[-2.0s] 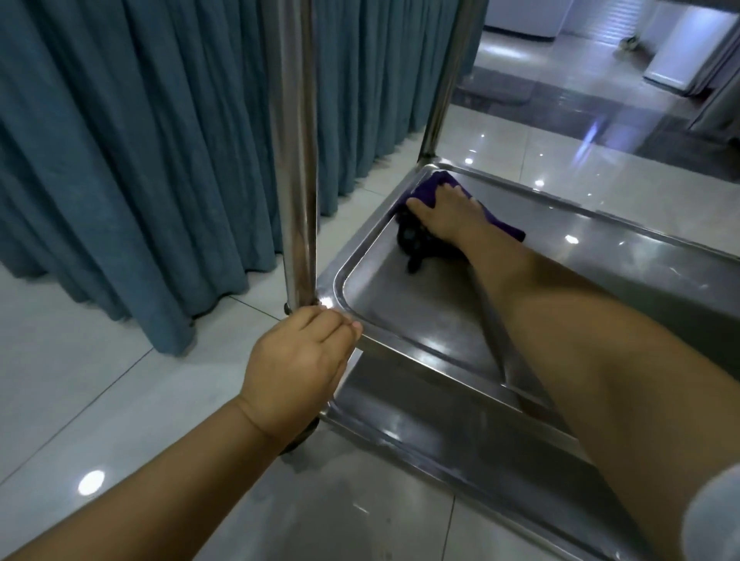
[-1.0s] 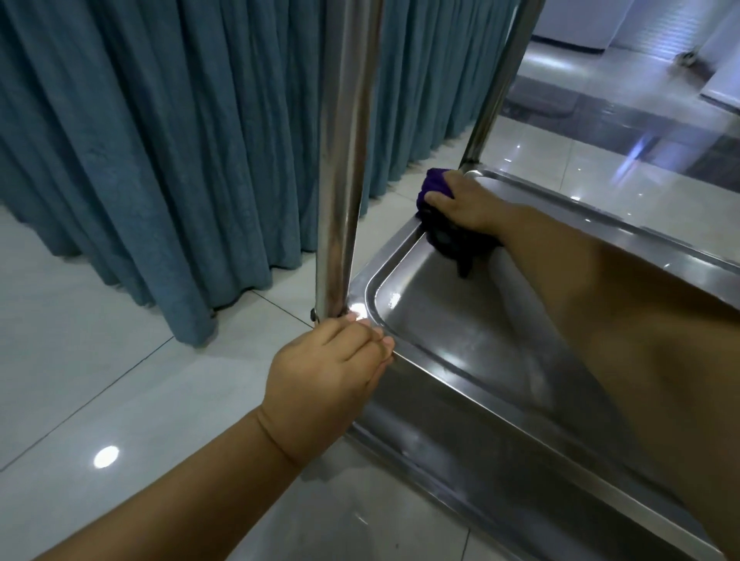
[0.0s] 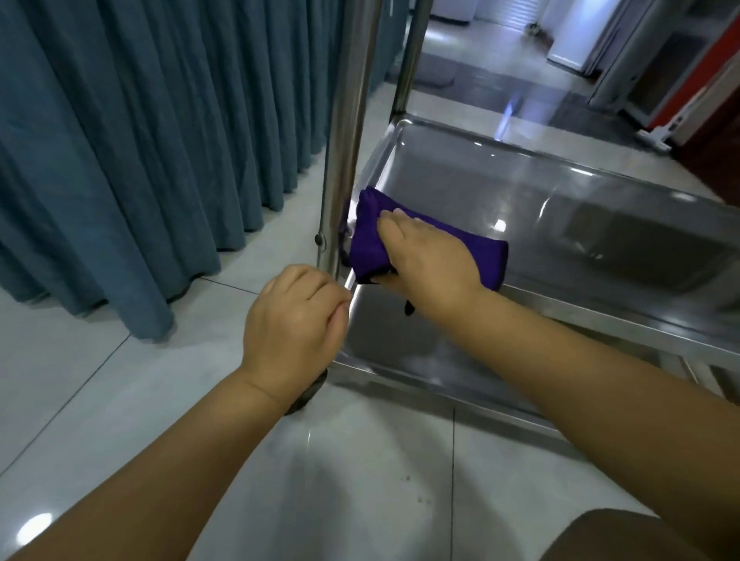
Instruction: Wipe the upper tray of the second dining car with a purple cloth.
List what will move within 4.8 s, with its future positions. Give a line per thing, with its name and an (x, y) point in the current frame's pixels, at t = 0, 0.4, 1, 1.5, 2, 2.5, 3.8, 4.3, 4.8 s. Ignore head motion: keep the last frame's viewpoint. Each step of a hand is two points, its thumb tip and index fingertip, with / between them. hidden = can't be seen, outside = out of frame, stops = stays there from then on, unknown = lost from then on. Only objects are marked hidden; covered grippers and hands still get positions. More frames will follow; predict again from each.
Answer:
purple cloth: (423, 246) (620, 309) (574, 301) outside outside outside outside outside outside
left hand: (337, 295)/(340, 296) (399, 304)/(401, 305) (453, 326)/(448, 309) (629, 373)/(650, 338) (624, 364)/(657, 334) (686, 371)/(700, 337) outside/(733, 296) outside/(728, 298) (737, 317)/(699, 298)
right hand: (376, 278)/(383, 230) (569, 330)/(588, 278) (525, 325)/(543, 286) outside (703, 391)/outside outside outside outside outside

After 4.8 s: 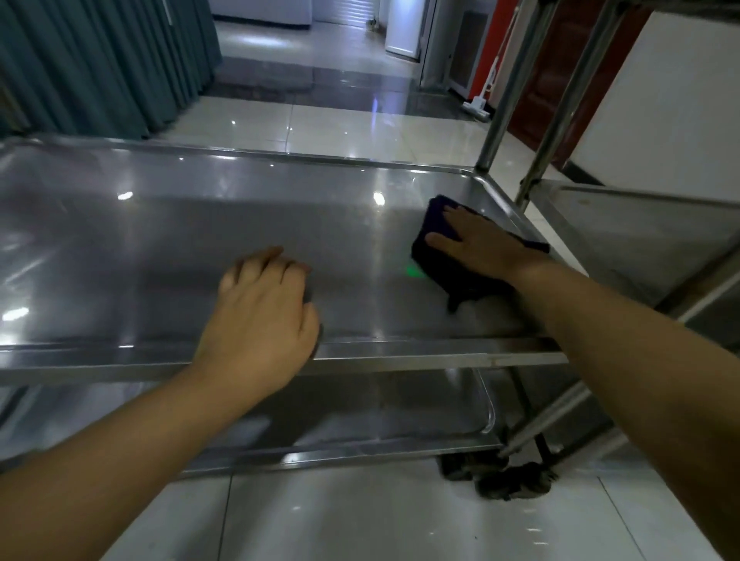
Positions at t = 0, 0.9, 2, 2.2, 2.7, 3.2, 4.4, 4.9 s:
purple cloth: (468, 250) (429, 234) (401, 222) (317, 241) (246, 228) (188, 231) outside outside
left hand: (303, 305)/(297, 285) (231, 301)/(211, 303) (31, 275)/(15, 258) (30, 274)/(20, 252) outside outside outside outside
right hand: (427, 238)/(441, 218) (394, 220)/(399, 179) (354, 213)/(370, 188) (258, 244)/(271, 202) (189, 230)/(191, 193) (115, 237)/(131, 192) outside outside

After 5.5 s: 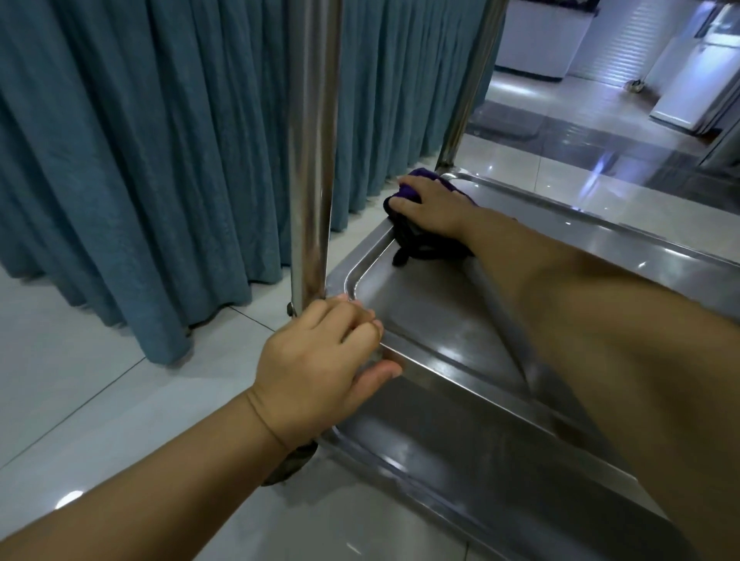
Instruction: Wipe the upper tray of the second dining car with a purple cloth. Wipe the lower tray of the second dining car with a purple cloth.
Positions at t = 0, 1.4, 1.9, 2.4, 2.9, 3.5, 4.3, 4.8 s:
purple cloth: (429, 215) outside outside outside outside outside outside (731, 537)
left hand: (399, 352)/(371, 326) outside outside outside outside outside outside outside
right hand: (389, 201)/(399, 182) outside outside outside outside outside outside (680, 508)/(668, 474)

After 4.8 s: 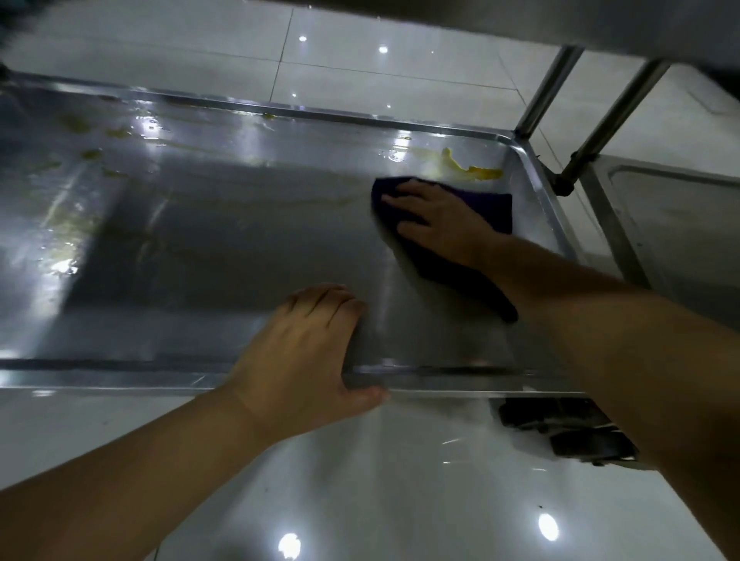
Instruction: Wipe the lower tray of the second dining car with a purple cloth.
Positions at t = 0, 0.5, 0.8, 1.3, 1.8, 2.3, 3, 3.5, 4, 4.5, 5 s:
purple cloth: (446, 229) (427, 322) (399, 317) (374, 229) (343, 310) (314, 220) (260, 215) (112, 330) (170, 190) outside (111, 175)
left hand: (383, 393)/(356, 321) (369, 396)/(333, 357) (228, 383)/(224, 373) (232, 380)/(219, 382) (171, 384)/(169, 366) (87, 378)/(104, 374) (57, 386)/(92, 373) outside outside outside outside
right hand: (396, 224)/(385, 194) (371, 334)/(345, 291) (344, 336)/(314, 300) (317, 225)/(303, 197) (288, 329)/(255, 302) (250, 215)/(239, 189) (205, 210)/(194, 186) (40, 357)/(27, 314) (109, 178)/(113, 155) outside (48, 166)/(49, 140)

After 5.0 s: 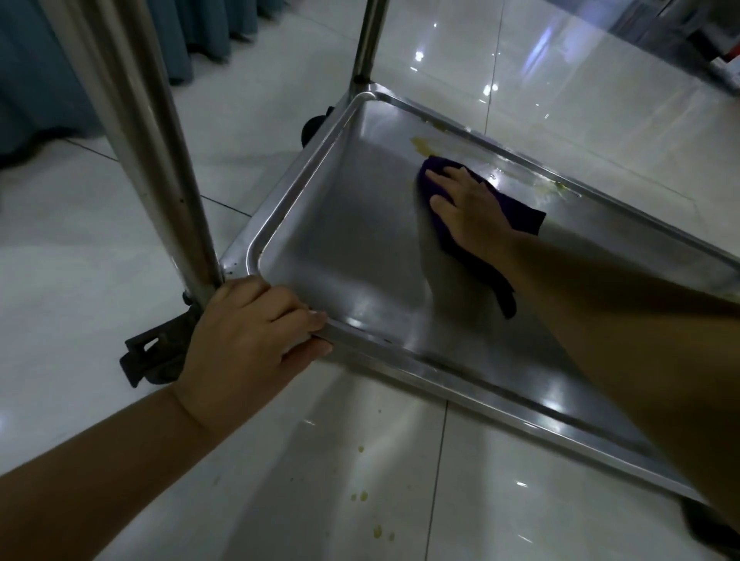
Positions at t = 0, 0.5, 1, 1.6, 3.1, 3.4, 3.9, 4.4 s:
purple cloth: (476, 217) (413, 304) (419, 199) (374, 206) (341, 207) (327, 303) (327, 313) (587, 422)
left hand: (327, 331)/(316, 317) (325, 331)/(314, 311) (267, 344)/(284, 317) (252, 331)/(272, 301) (238, 334)/(268, 303) (188, 367)/(213, 353) (198, 399)/(211, 388) (294, 401)/(308, 391)
right hand: (435, 195)/(431, 170) (363, 311)/(339, 269) (368, 173)/(366, 147) (322, 190)/(312, 159) (279, 190)/(265, 163) (270, 302)/(247, 235) (266, 330)/(256, 257) (521, 460)/(542, 389)

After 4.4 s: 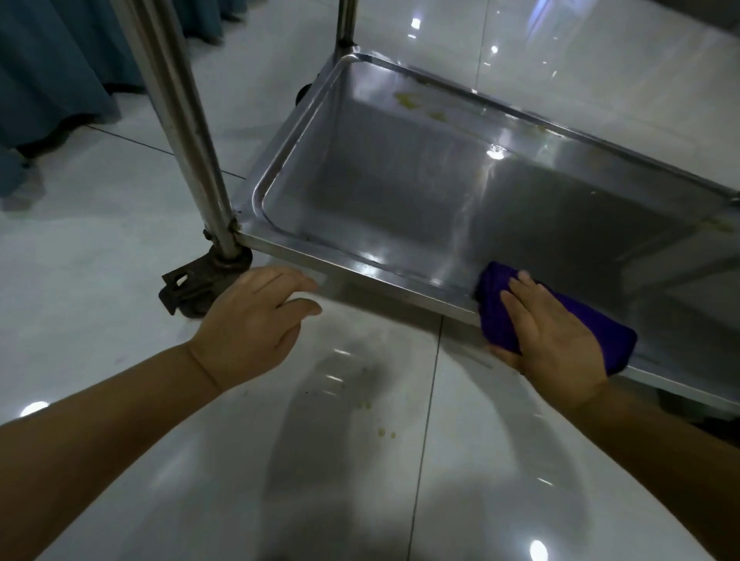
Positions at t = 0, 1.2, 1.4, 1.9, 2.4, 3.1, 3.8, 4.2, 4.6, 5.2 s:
purple cloth: (550, 320) (503, 309) (621, 351) outside (622, 358) outside (735, 334) (700, 323) (608, 274) outside
left hand: (298, 306)/(310, 303) (387, 310)/(394, 308) (499, 324)/(504, 309) (568, 353)/(553, 306) (573, 360)/(539, 301) (575, 351)/(543, 303) (576, 351)/(534, 303) (576, 348)/(534, 304) (580, 348)/(535, 306) (572, 350)/(529, 309)
right hand: (498, 359)/(512, 297) (446, 335)/(458, 293) (554, 367)/(575, 331) outside (564, 357)/(582, 314) (702, 321)/(739, 306) (695, 299)/(706, 274) (675, 273)/(712, 268) (574, 244)/(586, 215) outside

